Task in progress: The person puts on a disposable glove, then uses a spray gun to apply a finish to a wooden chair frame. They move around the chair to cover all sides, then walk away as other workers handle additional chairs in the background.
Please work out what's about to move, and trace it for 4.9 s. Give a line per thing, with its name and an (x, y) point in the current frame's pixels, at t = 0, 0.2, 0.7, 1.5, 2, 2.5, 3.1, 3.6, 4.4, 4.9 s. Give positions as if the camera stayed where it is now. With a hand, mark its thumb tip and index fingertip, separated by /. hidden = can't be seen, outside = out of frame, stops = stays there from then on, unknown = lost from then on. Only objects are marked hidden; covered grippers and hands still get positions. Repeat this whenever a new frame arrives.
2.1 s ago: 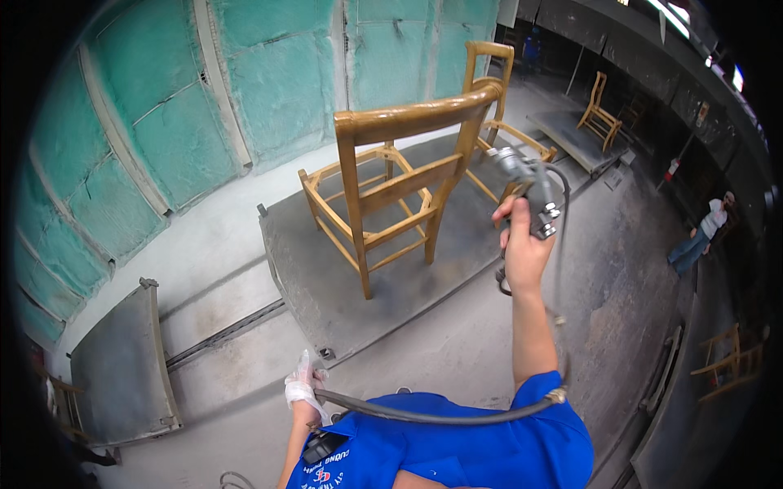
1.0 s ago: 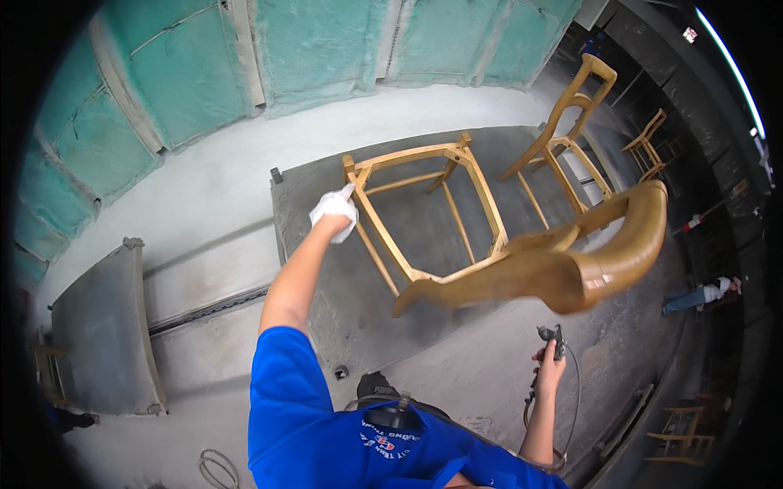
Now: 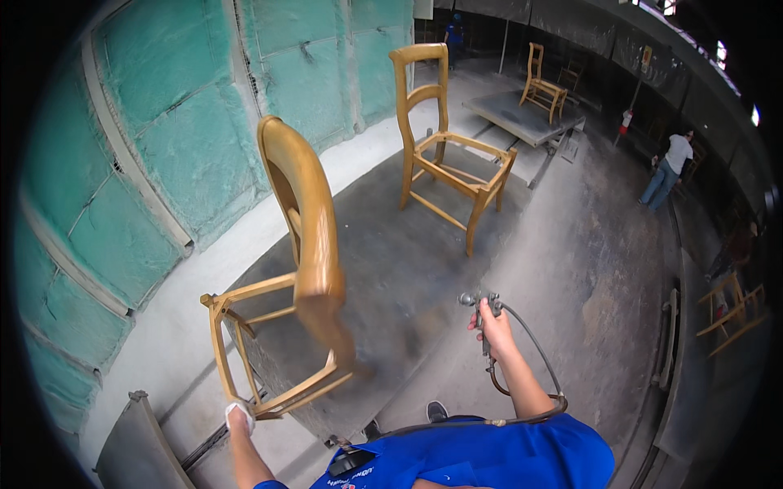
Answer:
wooden chair frame: (288, 293) (330, 269) (368, 244) (364, 273) (364, 273) (364, 273) (364, 273) (361, 264) (298, 306) (302, 266)
metal spray gun: (486, 313) (519, 297) (543, 204) (464, 304) (460, 368) (425, 386) (463, 303) (499, 348) (490, 363) (489, 313)
gray spray hose: (440, 424) (466, 425) (483, 429) (451, 443) (467, 484) (442, 479) (447, 477) (398, 473) (393, 478) (450, 442)
left hand: (240, 397)/(244, 399) (287, 383)/(288, 386) (362, 334)/(364, 338) (393, 447)/(403, 459) (399, 459)/(407, 473) (377, 469)/(390, 482) (389, 464)/(394, 470) (273, 316)/(275, 298) (254, 412)/(233, 394) (336, 360)/(310, 358)
right hand: (484, 298)/(476, 307) (527, 290)/(510, 297) (549, 212)/(529, 215) (459, 306)/(461, 300) (459, 368)/(451, 377) (418, 386)/(416, 389) (458, 308)/(460, 295) (501, 350)/(496, 358) (495, 357)/(485, 368) (497, 307)/(481, 316)

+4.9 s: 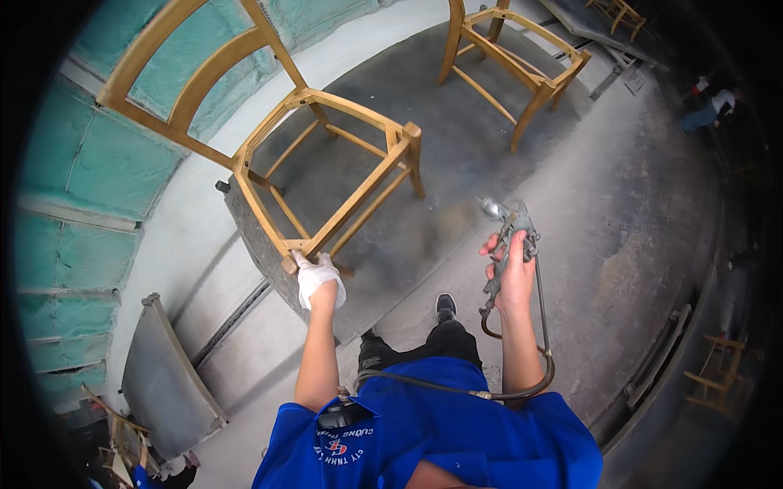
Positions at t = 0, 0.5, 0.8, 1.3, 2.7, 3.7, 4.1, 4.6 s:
metal spray gun: (511, 232) (474, 199) (441, 196) (390, 242) (333, 337) (320, 258) (434, 123) (298, 123)
gray spray hose: (428, 385) (444, 373) (444, 369) (438, 398) (395, 465) (380, 436) (438, 363) (424, 287)
left hand: (326, 257)/(300, 253) (389, 375)/(399, 382) (368, 374)/(377, 377) (349, 381)/(361, 384) (301, 425)/(318, 430) (302, 403)/(317, 410) (342, 350)/(357, 358) (343, 340)/(360, 340)
right hand: (522, 228)/(501, 233) (469, 193)/(466, 202) (433, 200)/(435, 197) (384, 255)/(389, 229) (357, 344)/(316, 324) (312, 270)/(323, 261) (421, 138)/(428, 114) (307, 136)/(296, 121)

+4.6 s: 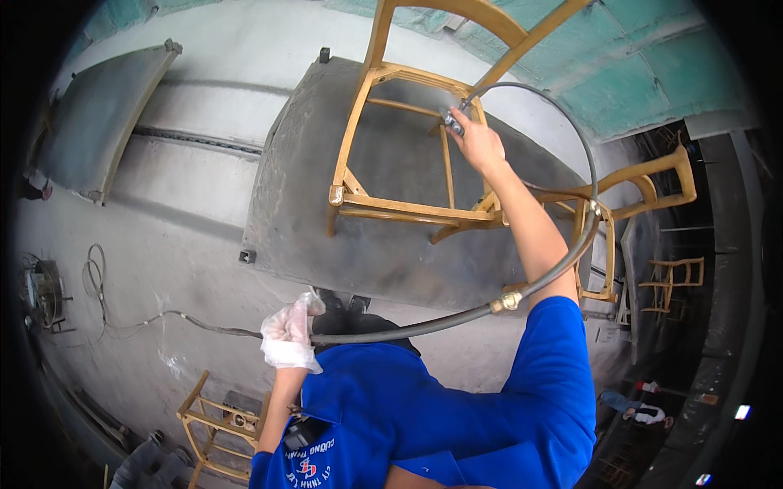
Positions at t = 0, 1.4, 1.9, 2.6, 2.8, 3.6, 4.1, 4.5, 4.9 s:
metal spray gun: (456, 119) (405, 130) (442, 145) (374, 139) (391, 145) (406, 106) outside hidden (654, 3)
gray spray hose: (404, 331) (428, 310) (466, 328) (431, 326) (437, 347) (444, 340) (409, 311) (383, 293) (392, 284)
left hand: (303, 297)/(313, 309) (333, 295)/(341, 311) (379, 311)/(383, 329) (342, 345)/(351, 347) (334, 347)/(346, 348) (327, 336)/(336, 338) (268, 268)/(290, 282) (246, 240)/(271, 256) (257, 217)/(275, 243)
right hand: (449, 134)/(455, 114) (399, 138)/(401, 140) (439, 156)/(436, 151) (376, 147)/(375, 133) (400, 156)/(393, 134) (409, 123)/(404, 96) outside unknown

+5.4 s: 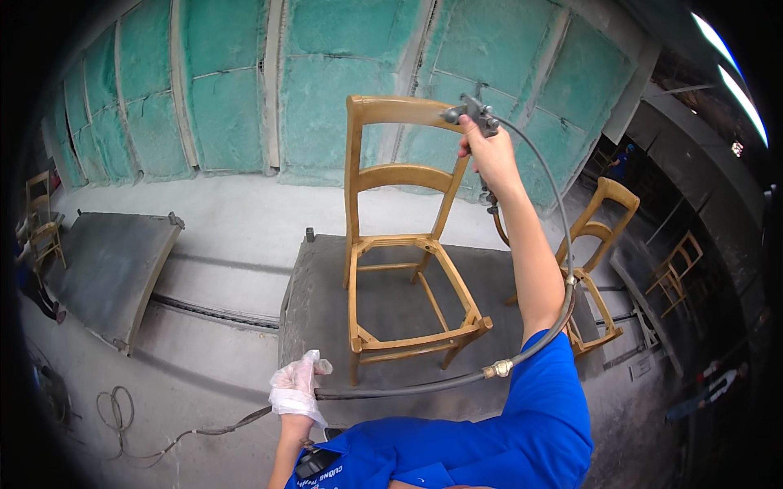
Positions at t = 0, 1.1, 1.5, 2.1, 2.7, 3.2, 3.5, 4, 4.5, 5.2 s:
metal spray gun: (475, 119) (488, 240) (455, 179) (428, 195) (357, 298) (310, 293) (309, 260) (307, 294) (303, 188) (306, 294)
gray spray hose: (404, 391) (400, 409) (404, 402) (412, 407) (326, 434) (269, 437) (257, 456) (242, 438) (243, 443) (228, 414)
left hand: (309, 355)/(321, 371) (317, 375)/(322, 396) (315, 372)/(322, 391) (317, 383)/(326, 400) (253, 394)/(267, 412) (219, 415)/(229, 418) (216, 424)/(222, 437) (201, 422)/(210, 434) (198, 396)/(208, 411) (188, 400)/(198, 414)
right hand: (466, 117)/(466, 135) (483, 231)/(479, 241) (446, 179)/(446, 185) (420, 204)/(426, 194) (351, 310)/(360, 298) (306, 307)/(319, 296) (305, 270)/(315, 256) (303, 300)/(313, 291) (313, 196)/(309, 178) (300, 303)/(310, 293)

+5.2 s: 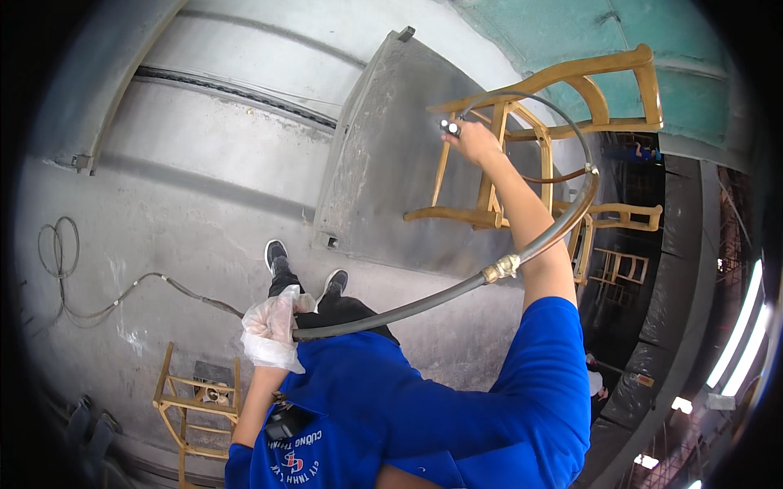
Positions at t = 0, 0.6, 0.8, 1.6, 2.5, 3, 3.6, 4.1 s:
metal spray gun: (450, 127) (498, 251) (429, 249) (499, 258) (548, 205) (495, 168) (268, 180) (209, 130)
gray spray hose: (391, 315) (380, 397) (377, 387) (435, 368) (424, 337) (282, 329) (158, 341) (42, 306)
left hand: (289, 291)/(302, 308) (312, 275)/(312, 297) (302, 281)/(304, 299) (414, 302)/(404, 317) (363, 309)/(352, 317) (208, 323)/(219, 325) (100, 357)/(116, 350) unknown
right hand: (442, 136)/(450, 126) (487, 266)/(504, 230) (425, 269)/(434, 237) (493, 272)/(508, 253) (542, 197)/(546, 199) (491, 161)/(482, 163) (260, 188)/(259, 180) (210, 146)/(208, 146)

